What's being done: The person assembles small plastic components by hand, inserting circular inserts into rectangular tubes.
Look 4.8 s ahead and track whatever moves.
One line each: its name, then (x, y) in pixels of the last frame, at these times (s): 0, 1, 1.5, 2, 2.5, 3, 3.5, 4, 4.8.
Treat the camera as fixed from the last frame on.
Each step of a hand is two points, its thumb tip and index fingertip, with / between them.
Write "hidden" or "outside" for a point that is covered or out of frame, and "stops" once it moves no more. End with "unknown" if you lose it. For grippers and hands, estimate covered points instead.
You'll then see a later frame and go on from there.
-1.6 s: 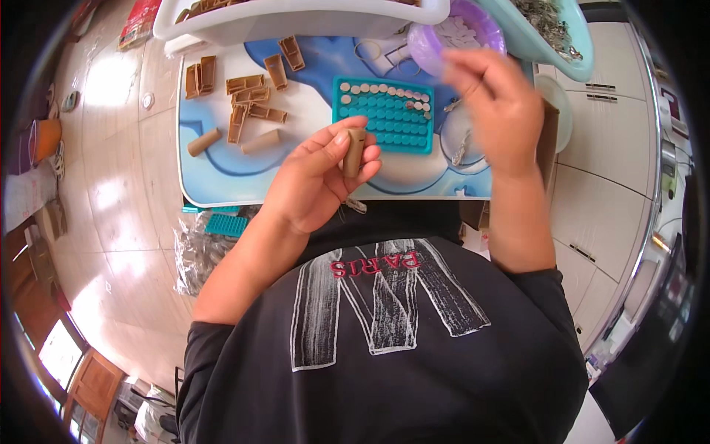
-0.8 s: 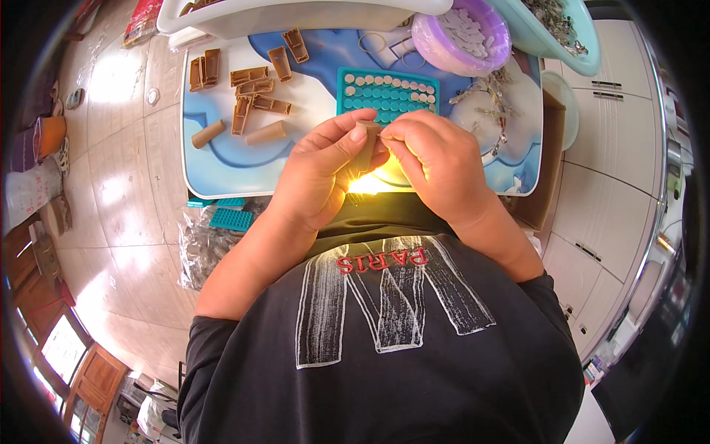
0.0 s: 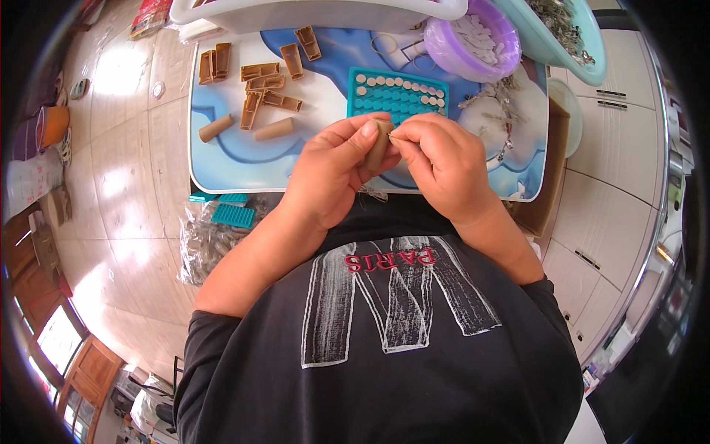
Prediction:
tan plastic tube with LED string: (378, 145) (603, 155) hidden hidden hidden hidden hidden hidden hidden
brown plastic half shell: (274, 130) (277, 100) (271, 105) (327, 143) hidden hidden hidden (357, 165) (365, 160)
silver wire LED string: (501, 150) hidden hidden (567, 146) (405, 196) (395, 191) (374, 189) (388, 164) (375, 188)
left hand: (367, 122)/(386, 120) (285, 129)/(283, 108) (289, 108)/(280, 90) (315, 111)/(340, 108) (379, 135)/(402, 134) (375, 138)/(386, 141) (385, 147)/(393, 156) (339, 106)/(387, 128) (349, 124)/(383, 119)
right hand: (400, 143)/(405, 135) (611, 171)/(600, 162) (545, 151)/(550, 146) (565, 122)/(557, 119) (409, 198)/(418, 194) (394, 203)/(406, 193) (409, 146)/(411, 137) (407, 142)/(416, 140) (388, 143)/(392, 138)

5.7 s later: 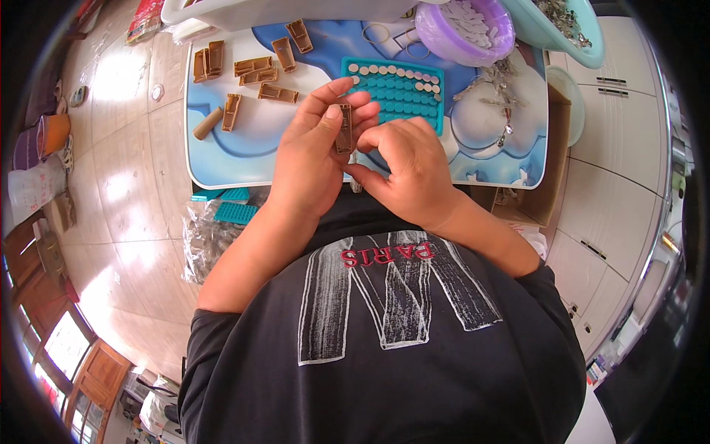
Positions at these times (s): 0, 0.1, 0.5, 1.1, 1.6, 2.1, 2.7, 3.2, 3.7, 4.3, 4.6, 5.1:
brown plastic half shell: (343, 129) (344, 127) (345, 126) (342, 125) (362, 147) (354, 138) (333, 118) (339, 118) (338, 116) (337, 116) (338, 117) (340, 122)
silver wire LED string: (355, 178) (357, 178) (359, 185) (351, 189) (348, 186) (347, 193) (334, 173) (341, 172) stops
silver button battery: (354, 80) (354, 80) (354, 80) (354, 80) (354, 80) (354, 80) (349, 90) (339, 108) (338, 106) (337, 107) (338, 108) hidden
silver button battery: (353, 68) (353, 68) (353, 68) (353, 68) (353, 68) (353, 68) (353, 68) (353, 68) (346, 87) (337, 103) (337, 104) hidden
silver button battery: (363, 70) (363, 70) (363, 70) (363, 70) (363, 70) (363, 70) (363, 70) (363, 70) (367, 70) (371, 70) (363, 80) (332, 102)
left hand: (333, 102)/(349, 84) (333, 103)/(348, 83) (330, 102)/(342, 80) (330, 106)/(342, 82) (354, 121)/(359, 97) (350, 126)/(363, 121) (322, 105)/(338, 94) (327, 108)/(341, 94) (325, 105)/(342, 96) (325, 105)/(341, 97) (325, 105)/(341, 98) (330, 108)/(347, 98)
right hand: (358, 165)/(369, 150) (358, 162)/(370, 149) (360, 158)/(368, 143) (357, 158)/(351, 145) (377, 134)/(376, 122) (373, 113)/(376, 108) (359, 94)/(366, 85) (355, 97)/(360, 89) (357, 88)/(364, 81) (380, 69)/(379, 60) (372, 79)/(374, 73) (344, 103)/(351, 98)

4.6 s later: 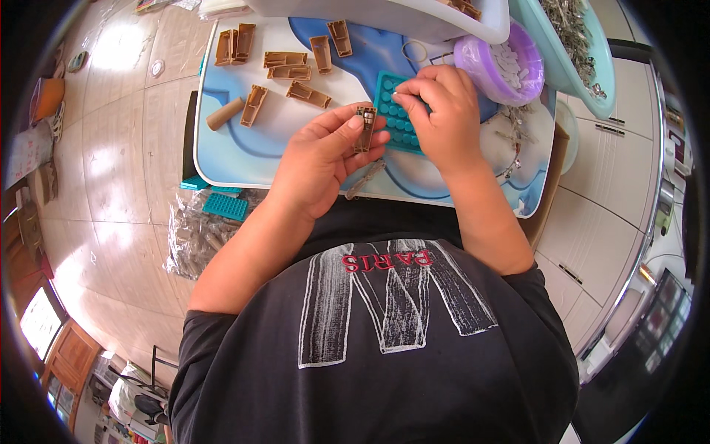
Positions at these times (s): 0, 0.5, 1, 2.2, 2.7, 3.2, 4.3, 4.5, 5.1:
brown plastic half shell: (365, 130) (365, 135) (362, 138) (352, 131) (355, 133) (357, 139) (355, 140) (349, 139) (336, 137)
silver wire LED string: (363, 182) (363, 187) (363, 187) (347, 190) (359, 186) (351, 192) (352, 193) (344, 198) (354, 200)
silver button battery: (395, 95) (365, 114) hidden hidden hidden hidden hidden hidden hidden
left hand: (356, 116)/(370, 110) (360, 119)/(375, 111) (354, 117)/(371, 114) (343, 110)/(361, 114) (344, 114)/(361, 113) (354, 117)/(370, 111) (349, 115)/(364, 112) (348, 115)/(361, 113) (332, 114)/(350, 109)
right hand: (403, 97)/(407, 91) (376, 118)/(385, 114) (373, 119)/(382, 114) (361, 91)/(360, 82) (368, 131)/(366, 120) (372, 114)/(383, 111) (372, 134)/(367, 123) (380, 122)/(376, 107) (323, 66)/(312, 37)

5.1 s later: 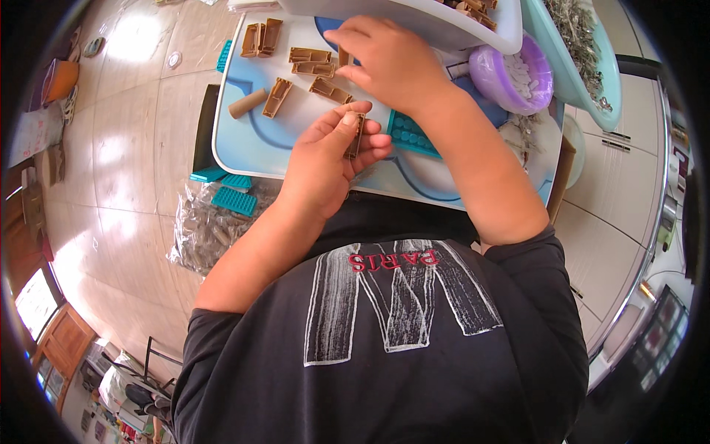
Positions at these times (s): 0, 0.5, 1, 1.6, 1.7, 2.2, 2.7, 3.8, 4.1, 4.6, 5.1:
brown plastic half shell: (354, 135) (383, 142) (392, 145) (384, 144) (389, 136) (406, 152) (430, 145) (409, 148) (396, 149) (385, 147) (401, 162)
brown plastic half shell: (344, 55) (401, 124) (410, 143) (394, 143) (396, 137) (414, 151) (435, 147) (414, 148) (401, 149) (389, 147) (404, 162)
silver wire LED string: (368, 197) (377, 200) (382, 197) (379, 196) (378, 195) hidden hidden (409, 211) (391, 208) (383, 209) (375, 210)
left hand: (351, 113)/(369, 110) (382, 116)/(402, 111) (386, 114)/(409, 118) (379, 108)/(410, 112) (397, 124)/(409, 111) (418, 162)/(409, 109) (425, 165)/(420, 146) (391, 123)/(414, 114) (384, 116)/(406, 115) (380, 120)/(405, 121) (399, 137)/(416, 134)
right hand: (345, 67)/(336, 38) (394, 148)/(403, 118) (411, 172)/(427, 115) (402, 169)/(407, 120) (402, 168)/(409, 120) (417, 156)/(420, 122) (453, 146)/(439, 129) (405, 168)/(429, 173) (396, 187)/(402, 184) (515, 118)/(517, 114) (510, 64)/(507, 62)

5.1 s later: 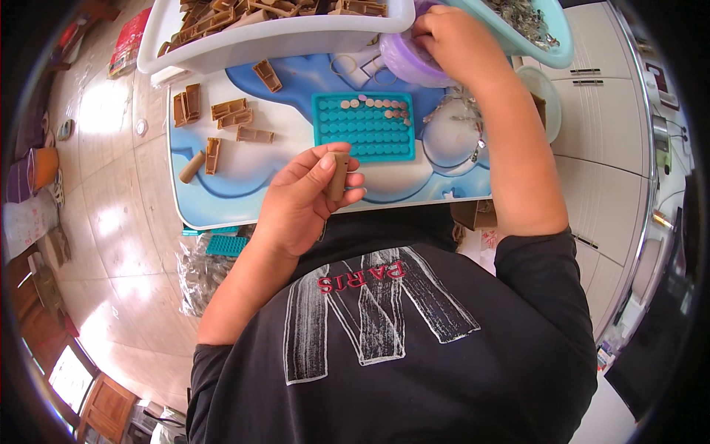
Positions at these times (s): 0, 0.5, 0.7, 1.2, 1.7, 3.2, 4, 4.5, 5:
brown plastic half shell: (254, 134) (254, 134) (254, 134) (254, 134) (254, 134) (261, 139) (371, 226) (350, 183) (348, 177)
silver wire LED string: hidden hidden hidden hidden hidden (464, 150) (510, 110) (522, 105) (461, 118)
tangled bunch of LED strings: hidden hidden hidden hidden (467, 109) (467, 109) (478, 118) (497, 109) (453, 124)
small white plastic tab: hidden (379, 127) (356, 151) (350, 158) (351, 158) hidden hidden hidden hidden
left hand: (324, 155)/(346, 145) (323, 150)/(345, 142) (323, 148)/(346, 141) (327, 145)/(354, 138) (324, 150)/(354, 140) (256, 149)/(263, 134) (374, 247)/(391, 213) (354, 188)/(358, 157) (350, 177)/(353, 152)
right hand: (426, 37)/(423, 36) (388, 117)/(392, 107) (365, 149)/(366, 140) (357, 156)/(362, 151) (359, 156)/(362, 150) (539, 156)/(543, 152) (532, 136)/(546, 132) (535, 119)/(544, 115) (518, 109)/(528, 100)

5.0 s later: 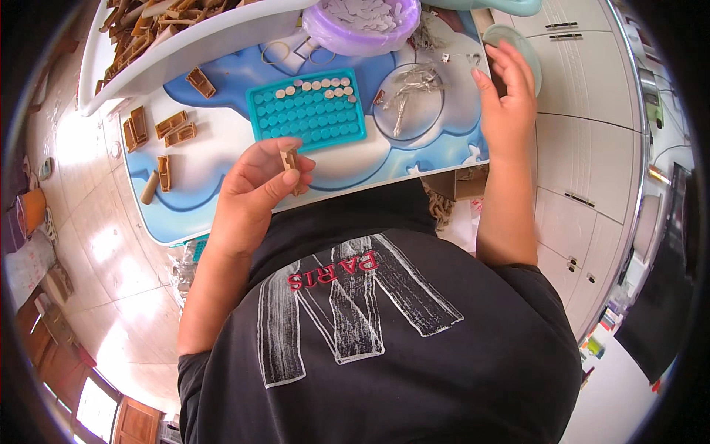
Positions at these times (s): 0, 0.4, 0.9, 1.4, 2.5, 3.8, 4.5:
brown plastic half shell: (292, 171) (286, 168) (285, 160) (299, 148) (413, 73) (300, 101) (267, 161)
silver wire LED string: (416, 84) (419, 91) (431, 80) (479, 74) (478, 106) (342, 161) (316, 212)
tangled bunch of LED strings: (406, 95) (406, 95) (422, 73) (431, 80) (455, 88) (444, 94) (444, 94)
left hand: (293, 172)/(296, 143) (285, 169)/(290, 139) (285, 160)/(289, 131) (293, 139)/(307, 118) (444, 79)/(435, 72) (331, 89)/(341, 92) (299, 149)/(304, 153)
right hand: (480, 66)/(491, 54) (415, 117)/(427, 116) (438, 115)/(444, 118) (501, 83)/(496, 104) (504, 127)/(496, 143) (370, 182)/(376, 175) (326, 153)/(331, 141)

